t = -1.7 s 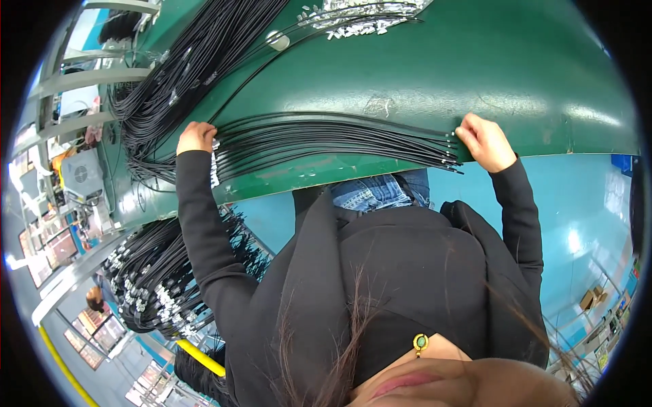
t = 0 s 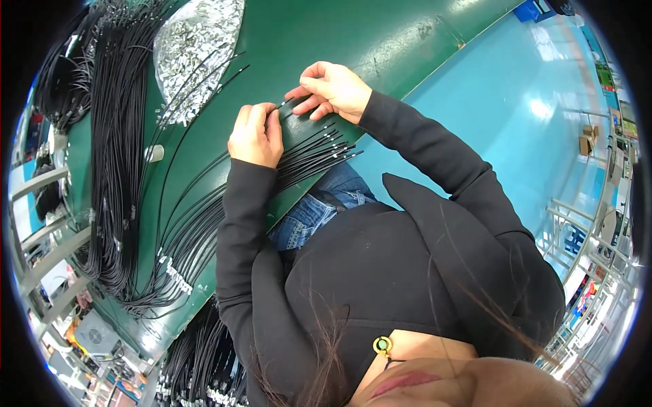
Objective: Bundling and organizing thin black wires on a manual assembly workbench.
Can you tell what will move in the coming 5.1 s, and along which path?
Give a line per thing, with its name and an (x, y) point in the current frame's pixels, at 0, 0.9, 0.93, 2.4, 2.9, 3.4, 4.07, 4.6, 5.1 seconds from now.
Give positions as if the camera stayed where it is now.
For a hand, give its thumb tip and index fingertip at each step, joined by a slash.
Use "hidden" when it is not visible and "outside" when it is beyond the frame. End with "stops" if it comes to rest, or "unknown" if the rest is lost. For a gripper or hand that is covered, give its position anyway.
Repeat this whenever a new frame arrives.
thin black wire: (199, 177) (203, 181) (203, 181) (201, 182) (202, 181) (200, 182) (196, 199) (205, 188) (169, 217)
left hand: (277, 114)/(274, 113) (282, 111)/(281, 104) (281, 111)/(280, 104) (274, 107)/(272, 103) (273, 107)/(271, 102) (281, 105)/(279, 103) (161, 244)/(160, 243) (162, 242)/(160, 243) (205, 141)/(199, 136)
right hand: (303, 81)/(300, 86) (280, 96)/(290, 105) (280, 97)/(289, 105) (286, 78)/(278, 82) (285, 90)/(286, 94) (290, 94)/(295, 97) (329, 92)/(333, 91) (233, 69)/(236, 61) (184, 57)/(183, 54)

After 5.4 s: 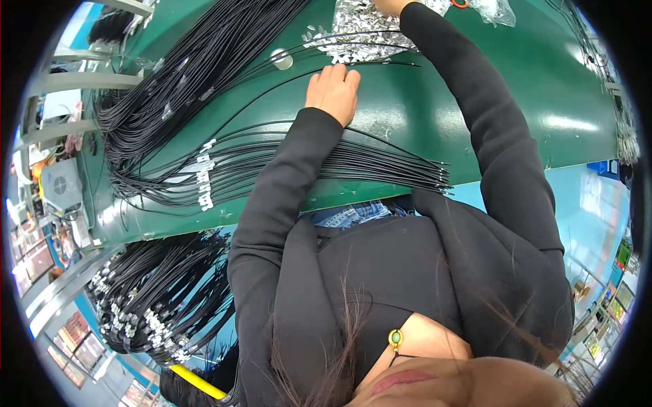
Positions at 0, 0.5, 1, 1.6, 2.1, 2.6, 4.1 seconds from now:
thin black wire: (260, 123) (287, 121) (283, 127) hidden hidden hidden hidden
thin black wire: (265, 93) (265, 93) (265, 93) (263, 93) (300, 95) (318, 100) (324, 110)
handful of small metal sleeves: hidden (400, 83) (407, 95) (415, 109) (443, 117) (443, 115) (434, 116)
left hand: (347, 86)/(348, 85) (212, 141)/(211, 137) (207, 139)/(205, 136) (328, 72)/(327, 65) (389, 87)/(391, 84) (402, 95)/(404, 91) (416, 103)/(415, 100)
right hand: outside (389, 63)/(390, 74) (367, 134)/(376, 130) (411, 99)/(403, 97) (442, 99)/(436, 97) (443, 100)/(436, 94) (439, 108)/(426, 98)

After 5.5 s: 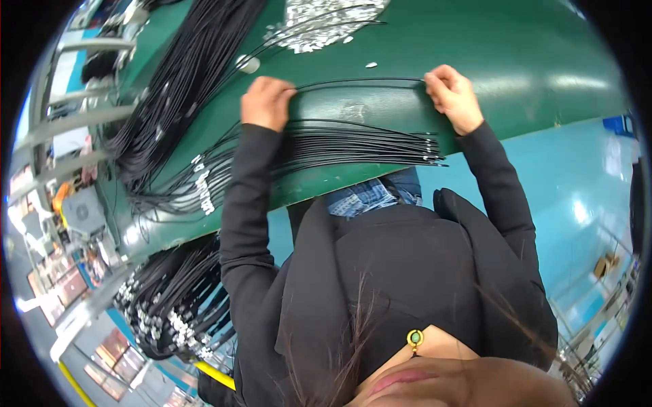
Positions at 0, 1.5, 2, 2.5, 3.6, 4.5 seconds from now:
thin black wire: (260, 51) (263, 104) (285, 101) (288, 102) (292, 110) (297, 107)
handful of small metal sleeves: hidden (428, 79) (431, 88) (429, 93) (416, 96) hidden
left hand: (289, 92)/(289, 89) (364, 63)/(363, 60) (381, 79)/(379, 76) (384, 91)/(383, 88) (395, 86)/(394, 84) (396, 93)/(397, 66)
right hand: (426, 76)/(427, 81) (432, 70)/(422, 67) (433, 72)/(424, 71) (428, 71)/(419, 70) (415, 67)/(410, 69) (401, 76)/(407, 85)

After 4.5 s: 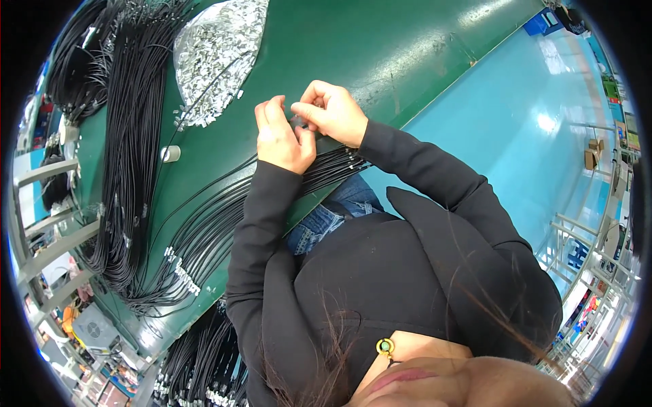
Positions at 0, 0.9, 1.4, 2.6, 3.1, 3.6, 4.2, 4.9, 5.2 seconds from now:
thin black wire: (219, 179) (191, 195) (198, 184) (297, 145) stops
thin black wire: (175, 130) (175, 130) (175, 130) (178, 132) (208, 171) (210, 172) (208, 171) (210, 173) (211, 178)
handful of small metal sleeves: hidden hidden hidden (328, 100) (328, 108) (332, 111) hidden hidden (311, 116)
left hand: (297, 123)/(285, 100) (295, 119)/(293, 116) (202, 178)/(200, 178) (225, 74)/(221, 67) (280, 112)/(277, 109) (282, 114)/(279, 112) (280, 115)/(277, 113) (283, 118)/(285, 114) (287, 113)/(286, 104)
right hand: (294, 106)/(304, 110) (304, 103)/(308, 107) (325, 90)/(329, 96) (326, 81)/(316, 83) (311, 86)/(302, 95) (315, 82)/(305, 91) (311, 89)/(302, 95) (298, 100)/(297, 108) (305, 100)/(296, 99)

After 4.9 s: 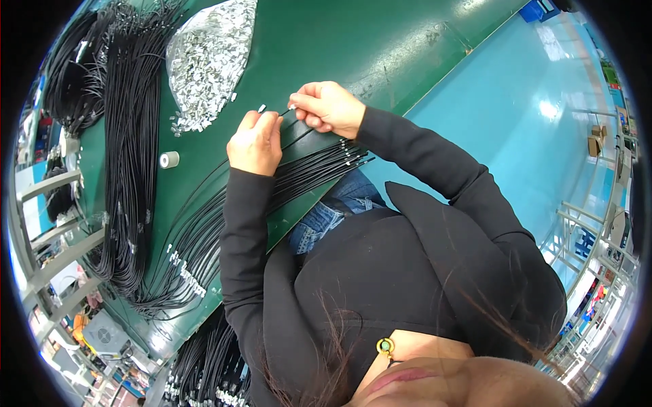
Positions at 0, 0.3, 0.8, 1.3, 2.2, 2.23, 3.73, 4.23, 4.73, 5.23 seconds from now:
bundle of black wires with metal sleeves: (205, 239) (205, 239) (205, 239) (205, 239) (205, 239) (205, 239) (205, 239) (205, 239) (177, 291) (170, 297)
thin black wire: (210, 176) (211, 181) (216, 180) (214, 182) (213, 184) (213, 184) (219, 164) (194, 213) hidden hidden
handful of small metal sleeves: hidden (304, 114) (298, 107) (296, 109) (291, 108) (289, 109) hidden hidden hidden hidden
left hand: (277, 118)/(278, 114) (280, 113)/(278, 105) (286, 121)/(283, 119) (278, 119)/(275, 118) (276, 121)/(272, 121) (276, 121)/(272, 121) (207, 173)/(206, 172) (172, 237)/(169, 234) (199, 299)/(193, 297) (190, 278)/(185, 279)
right hand: (291, 99)/(290, 107) (297, 99)/(288, 99) (296, 99)/(287, 91) (298, 101)/(292, 95) (297, 96)/(297, 94) (296, 98)/(296, 95) (314, 97)/(314, 96) (339, 110)/(339, 104) (182, 233)/(180, 229) (207, 257)/(197, 246)

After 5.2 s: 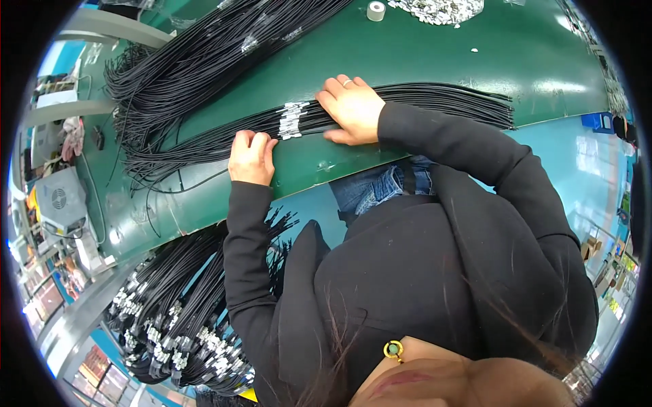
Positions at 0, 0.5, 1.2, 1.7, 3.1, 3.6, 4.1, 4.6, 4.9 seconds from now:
bundle of black wires with metal sleeves: (301, 119) (304, 115) (401, 83) (411, 81) (455, 65) (459, 85) (431, 82) (412, 91) (412, 90)
left hand: (272, 141)/(266, 139) (286, 136)/(266, 98) (353, 93)/(351, 87) (350, 98)/(349, 90) (380, 91)/(381, 64) (405, 101)/(405, 85) (411, 98)/(409, 84) (414, 98)/(412, 84) (415, 99)/(406, 74)
right hand: (330, 123)/(331, 103) (323, 120)/(320, 102) (395, 83)/(391, 76) (395, 83)/(388, 68) (425, 61)/(429, 58) (484, 83)/(483, 69) (507, 84)/(505, 76) (472, 86)/(463, 54) (430, 85)/(426, 71)

